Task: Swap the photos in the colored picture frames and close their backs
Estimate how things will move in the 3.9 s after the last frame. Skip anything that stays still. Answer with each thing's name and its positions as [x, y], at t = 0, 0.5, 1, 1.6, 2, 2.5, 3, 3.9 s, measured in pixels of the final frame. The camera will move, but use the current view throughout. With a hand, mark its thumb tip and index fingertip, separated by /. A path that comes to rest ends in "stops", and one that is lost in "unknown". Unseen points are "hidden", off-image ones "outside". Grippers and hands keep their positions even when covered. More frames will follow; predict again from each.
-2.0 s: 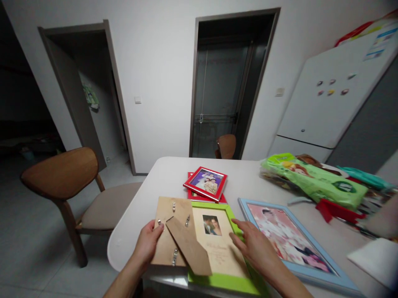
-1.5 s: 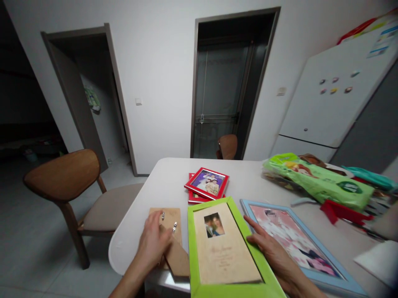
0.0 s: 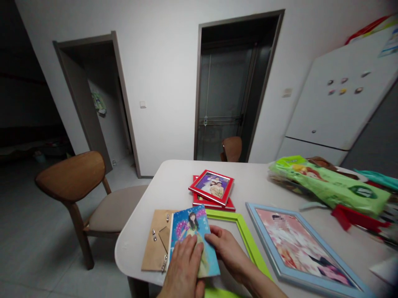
brown backing board with stand: [160, 239] [160, 239] [160, 239] [167, 235] [166, 242] [222, 244] [226, 238] [224, 241]
blue photo of a woman with cream paper backing: [193, 241] [220, 237] [230, 249] [223, 247] [227, 248] hidden hidden hidden
left hand: [198, 285]/[203, 245] [205, 243]/[201, 228] [217, 292]/[216, 255] [176, 278]/[172, 242] [156, 280]/[160, 248] outside/[220, 258] outside/[223, 265] outside/[220, 273]
right hand: [201, 232]/[194, 226] [239, 228]/[231, 219] [241, 228]/[229, 226] [216, 233]/[216, 225] [175, 267]/[171, 243] [252, 281]/[239, 257] [241, 250]/[230, 239] [216, 218]/[214, 221]

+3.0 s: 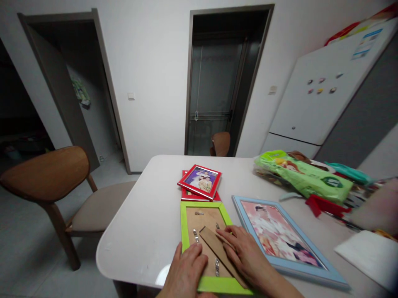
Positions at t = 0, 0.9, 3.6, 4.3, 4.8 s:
green picture frame: [210, 242] [210, 245] [269, 226] [283, 231] [278, 234]
brown backing board with stand: [210, 240] [207, 242] [325, 235] hidden hidden
left hand: outside/[209, 260] outside/[206, 268] [266, 279]/[241, 234] [262, 248]/[253, 228] [198, 215]/[193, 211]
right hand: [226, 244]/[216, 234] [203, 214]/[201, 216] [260, 234]/[247, 227] [303, 225]/[299, 218] [204, 199]/[203, 191]

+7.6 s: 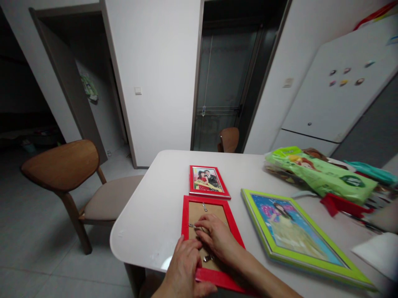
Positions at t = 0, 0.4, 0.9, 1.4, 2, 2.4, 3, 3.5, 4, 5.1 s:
brown backing board with stand: [210, 235] [209, 237] [212, 235] [214, 231] [161, 229] [162, 233] [153, 231] stops
purple family photo with cream paper backing: hidden hidden hidden hidden [213, 234] [216, 231] [185, 217] [184, 227] [184, 227] [217, 230]
left hand: [216, 297]/[205, 270] outside/[205, 270] [222, 296]/[207, 268] [205, 254]/[195, 226] [151, 224]/[150, 211] [175, 227]/[173, 208] [174, 225]/[175, 205] [165, 239]/[167, 221] [183, 253]/[184, 227] [201, 257]/[201, 232]
right hand: [199, 231]/[194, 232] [201, 213]/[200, 213] [215, 224]/[213, 216] [224, 238]/[217, 225] [236, 235]/[233, 219] [238, 225]/[237, 206] [240, 227]/[235, 209] [237, 232]/[233, 223] [200, 226]/[198, 215] [232, 220]/[222, 210]

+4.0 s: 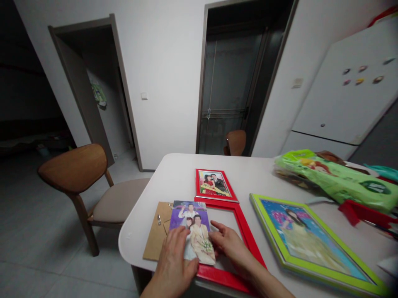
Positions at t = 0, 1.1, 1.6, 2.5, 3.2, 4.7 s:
brown backing board with stand: [160, 231] [160, 231] [160, 231] [164, 237] [225, 235] [222, 235]
purple family photo with cream paper backing: [192, 231] [225, 235] [222, 237] [224, 239] hidden hidden
left hand: [191, 258]/[191, 231] [210, 263]/[209, 237] [228, 297]/[222, 255] [151, 265]/[157, 237] [219, 276]/[213, 244] [223, 294]/[214, 263]
right hand: [207, 231]/[205, 219] [240, 226]/[230, 215] [232, 226]/[236, 224] [178, 255]/[172, 228] [246, 262]/[239, 241] [232, 262]/[220, 252]

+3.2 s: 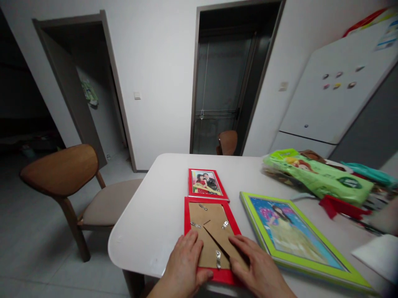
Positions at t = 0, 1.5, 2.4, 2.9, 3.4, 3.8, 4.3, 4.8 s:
large red picture frame: [213, 237] [210, 235] [211, 238] [212, 239] [209, 235] [242, 223] [294, 225] [287, 223]
brown backing board with stand: [212, 234] [209, 234] [206, 238] [206, 238] [208, 236] [249, 218] hidden hidden
left hand: [209, 274]/[203, 243] [212, 292]/[205, 262] [210, 297]/[204, 263] [209, 297]/[204, 257] [210, 280]/[198, 262] [239, 255]/[222, 229] [286, 248]/[265, 216] [232, 213]/[222, 195]
right hand: [235, 259]/[229, 239] [222, 260]/[210, 251] [195, 230]/[192, 232] [203, 207]/[202, 209] [232, 205]/[226, 202] [242, 225]/[234, 217] [319, 219]/[312, 211] [301, 219]/[293, 209]

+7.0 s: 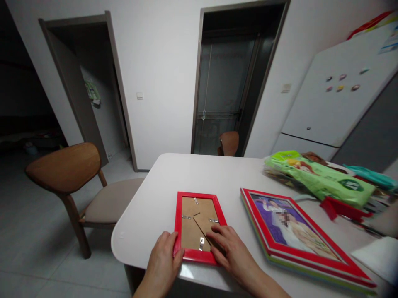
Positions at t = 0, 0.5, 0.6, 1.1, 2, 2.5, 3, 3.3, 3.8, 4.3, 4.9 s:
small red picture frame: [199, 225] [201, 225] [202, 225] [203, 227] [203, 225] [202, 225] [201, 229] [204, 225] [208, 228] [210, 225] [211, 230]
brown backing board with stand: [200, 223] [201, 222] [201, 224] [201, 225] [200, 223] [201, 223] [188, 218] [157, 221] [155, 226] [150, 224] [150, 224]
couple photo with white back: hidden hidden hidden hidden hidden hidden [208, 204] [208, 204] [206, 227] [202, 213] [179, 221]
left hand: [179, 247]/[181, 232] [195, 257]/[191, 232] [195, 257]/[190, 232] [193, 271]/[191, 245] [192, 268]/[191, 242] [192, 268]/[190, 240] [175, 216]/[170, 204] [145, 219]/[143, 212] [148, 222]/[146, 208] [206, 236]/[209, 214] [163, 236]/[163, 223]
right hand: [213, 245]/[205, 236] [198, 237]/[193, 239] [204, 228]/[198, 227] [215, 216]/[211, 218] [196, 204]/[192, 201] [204, 225]/[202, 216] [200, 220]/[198, 210] [220, 222]/[219, 213] [227, 223]/[227, 206] [223, 217]/[228, 201] [233, 226]/[230, 214]

